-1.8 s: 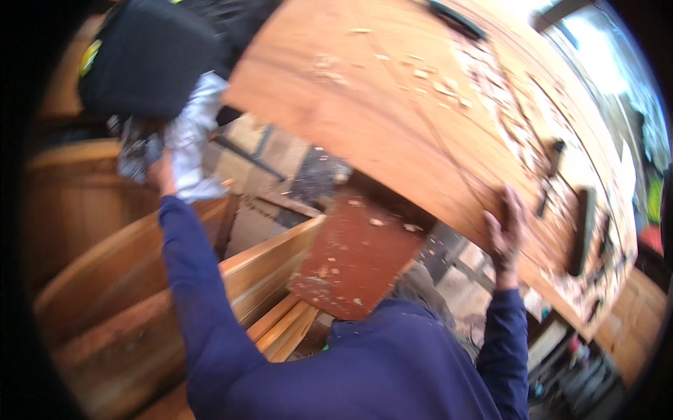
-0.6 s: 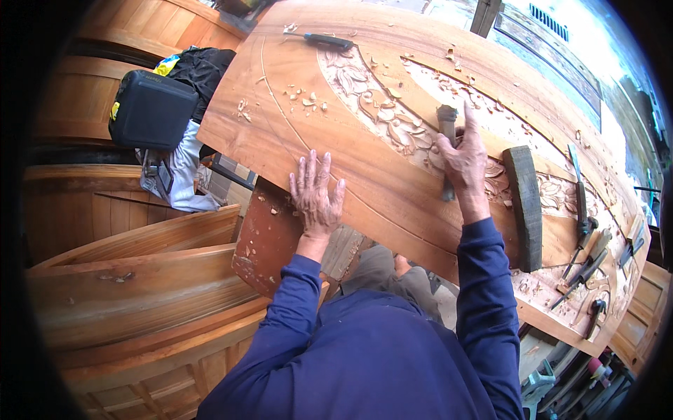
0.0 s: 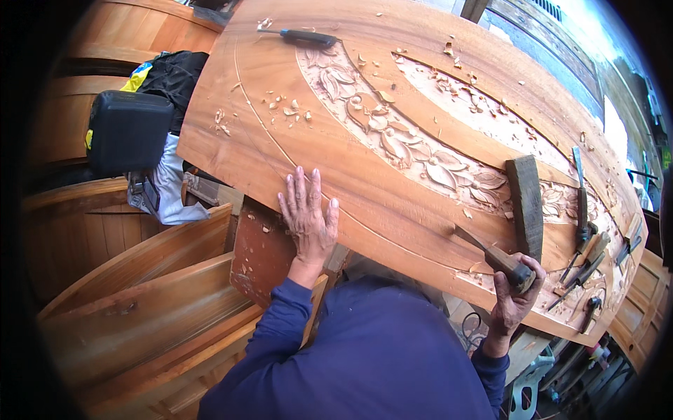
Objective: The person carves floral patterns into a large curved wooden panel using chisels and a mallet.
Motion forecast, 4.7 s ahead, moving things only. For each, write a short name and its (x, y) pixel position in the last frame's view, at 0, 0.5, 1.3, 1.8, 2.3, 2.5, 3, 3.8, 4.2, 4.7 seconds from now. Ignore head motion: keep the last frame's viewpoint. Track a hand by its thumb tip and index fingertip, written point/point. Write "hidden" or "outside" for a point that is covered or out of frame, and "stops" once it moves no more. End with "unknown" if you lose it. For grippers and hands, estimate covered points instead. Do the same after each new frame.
wide chisel with wooden handle: (496, 258) (480, 154) (375, 98) (379, 111) (373, 104) (377, 103) (378, 103) (381, 105) (413, 87) (475, 163)
left hand: (333, 201)/(315, 171) (379, 127)/(353, 90) (346, 46)/(356, 47) (344, 59)/(355, 65) (339, 48)/(348, 58) (339, 47)/(349, 54) (345, 46)/(351, 57) (351, 48)/(362, 55) (316, 50)/(341, 46) (321, 59)/(324, 51)
right hand: (494, 277)/(527, 257) (494, 131)/(519, 102) (360, 51)/(351, 47) (357, 64)/(350, 61) (358, 58)/(348, 57) (362, 54)/(353, 52) (365, 57)/(356, 52) (369, 59)/(363, 50) (408, 35)/(392, 41) (503, 190)/(537, 171)

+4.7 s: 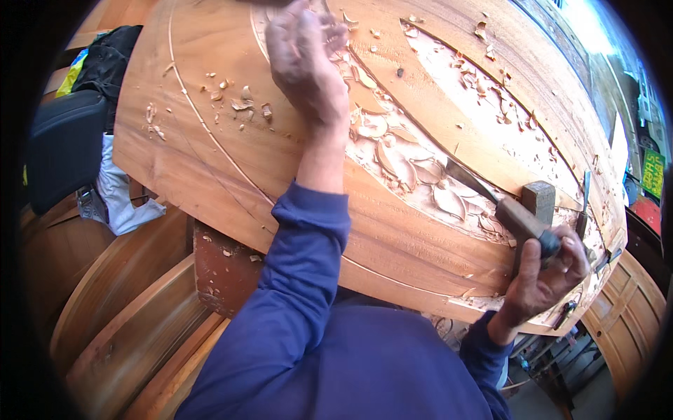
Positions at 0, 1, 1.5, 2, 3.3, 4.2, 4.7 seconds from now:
wide chisel with wooden handle: (507, 210) (411, 214) (397, 220) (345, 182) (418, 246) (449, 249) (425, 211)
left hand: (295, 23)/(300, 9) (455, 240)/(441, 220) (430, 240)/(424, 224) (362, 239)/(405, 201) (422, 274)/(472, 255) (455, 282)/(468, 251) (471, 225)/(447, 214)
right hand: (528, 244)/(571, 235) (438, 234)/(424, 246) (414, 238)/(402, 228) (350, 234)/(355, 205) (445, 272)/(448, 252) (465, 271)/(472, 248) (451, 235)/(445, 229)

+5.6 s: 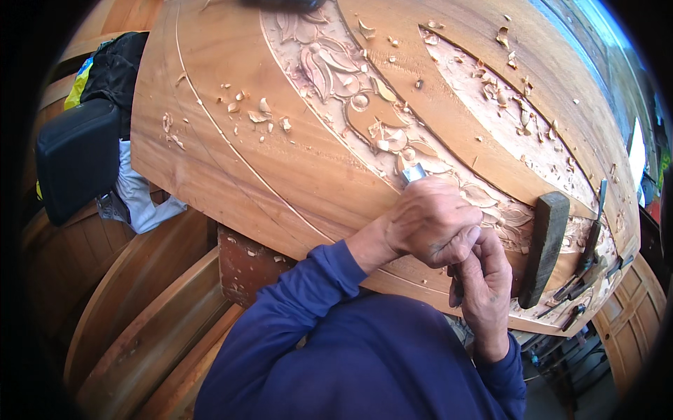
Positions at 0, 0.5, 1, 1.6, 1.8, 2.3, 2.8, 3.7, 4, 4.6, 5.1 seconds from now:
wide chisel with wooden handle: (439, 229) (432, 231) (412, 246) (436, 229) (436, 230) (429, 223) (423, 229) (464, 256) (440, 230) (465, 227) (464, 240)
left hand: (474, 239)/(456, 227) (464, 233)/(451, 226) (435, 288)/(436, 234) (477, 250)/(463, 228) (476, 239)/(459, 230) (468, 224)/(452, 221) (460, 235)/(448, 231) (397, 206)/(406, 168) (420, 245)/(433, 198) (486, 278)/(504, 222) (485, 261)/(519, 227)
right hand: (463, 242)/(457, 243) (456, 242)/(447, 239) (421, 269)/(427, 251) (455, 250)/(448, 249) (457, 248)/(452, 238) (453, 238)/(444, 226) (446, 246)/(437, 240) (441, 281)/(462, 250) (436, 256)/(446, 223) (465, 256)/(472, 236) (483, 255)/(483, 245)

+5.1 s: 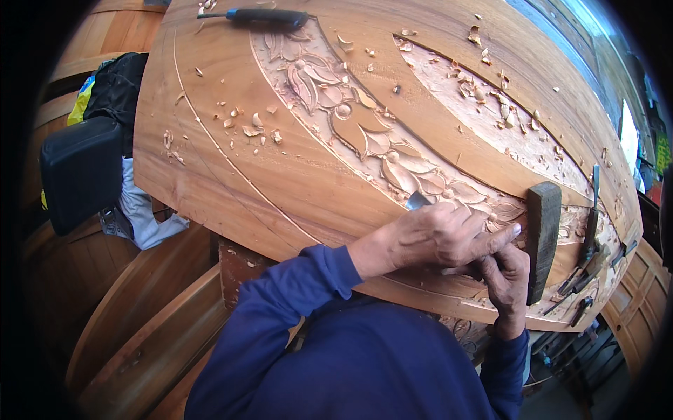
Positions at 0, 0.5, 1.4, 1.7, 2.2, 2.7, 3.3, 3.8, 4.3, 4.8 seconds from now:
wide chisel with wooden handle: (457, 239) (459, 220) (463, 190) (464, 199) (468, 198) (470, 191) (464, 159) (428, 265) (323, 202) (330, 146)
dark wooden block mallet: (542, 241) (542, 241) (542, 241) (542, 241) (542, 241) (542, 241) (542, 241) (542, 241) (542, 234) (559, 236)
left hand: (480, 259)/(511, 221) (484, 248)/(493, 211) (491, 214)/(476, 180) (488, 225)/(484, 193) (501, 234)/(488, 193) (504, 219)/(485, 181) (495, 184)/(482, 134) (442, 283)/(449, 245) (335, 208)/(310, 171) (329, 135)/(315, 131)
right hand: (478, 254)/(478, 244) (483, 242)/(483, 227) (487, 202)/(489, 193) (488, 217)/(491, 207) (498, 219)/(499, 207) (494, 204)/(496, 191) (492, 174)/(482, 162) (448, 316)/(457, 261) (527, 255)/(560, 235) (560, 274)/(565, 212)

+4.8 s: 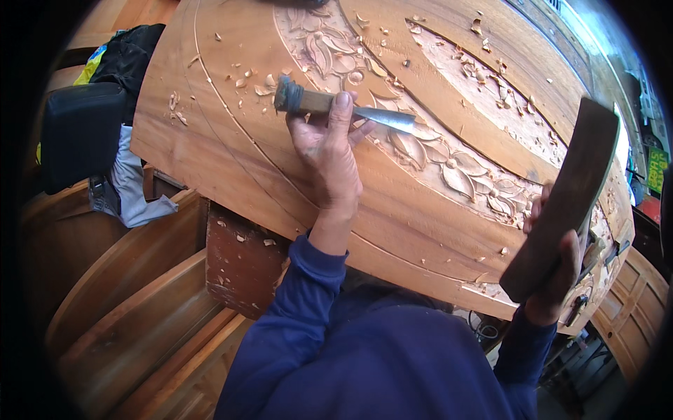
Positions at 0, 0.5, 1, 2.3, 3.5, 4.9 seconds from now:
wide chisel with wooden handle: (342, 107) (348, 112) (353, 114) (387, 127) (389, 229) (404, 294)
dark wooden block mallet: (563, 199) (465, 80) (272, 107) (296, 103) (537, 229) (542, 235)
left hand: (342, 94)/(327, 93) (357, 102)/(330, 101) (362, 105)/(329, 105) (368, 119)/(344, 114) (410, 242)/(435, 178) (395, 281)/(435, 249)
right hand: (569, 232)/(564, 182) (409, 84)/outside (257, 93)/(207, 54) (341, 93)/(301, 91) (528, 256)/(557, 250) (405, 322)/(417, 287)

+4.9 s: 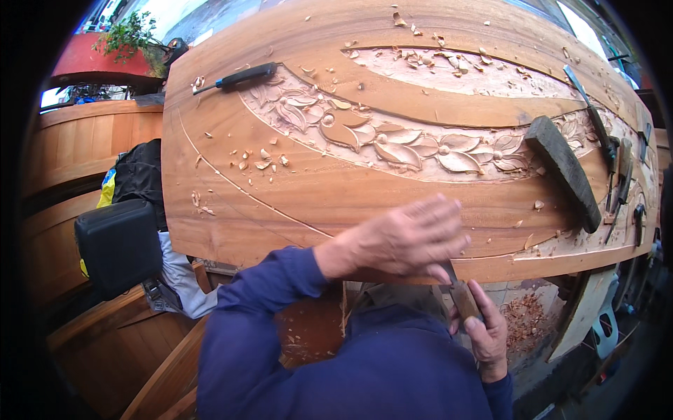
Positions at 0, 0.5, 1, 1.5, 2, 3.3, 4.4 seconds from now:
wide chisel with wooden handle: (459, 291) (430, 229) (424, 228) (435, 222) (437, 224) (445, 220) (452, 205)
left hand: (440, 281)/(464, 234) (464, 268)/(457, 247) (453, 246)/(449, 239) (463, 230)/(452, 230) (465, 233)/(455, 231) (476, 217)/(462, 220) (482, 201)/(473, 205)
right hand: (468, 318)/(470, 280) (449, 256)/(432, 266) (451, 239)/(426, 246) (487, 257)/(463, 247) (505, 274)/(483, 272) (510, 262)/(490, 267) (523, 245)/(511, 248)

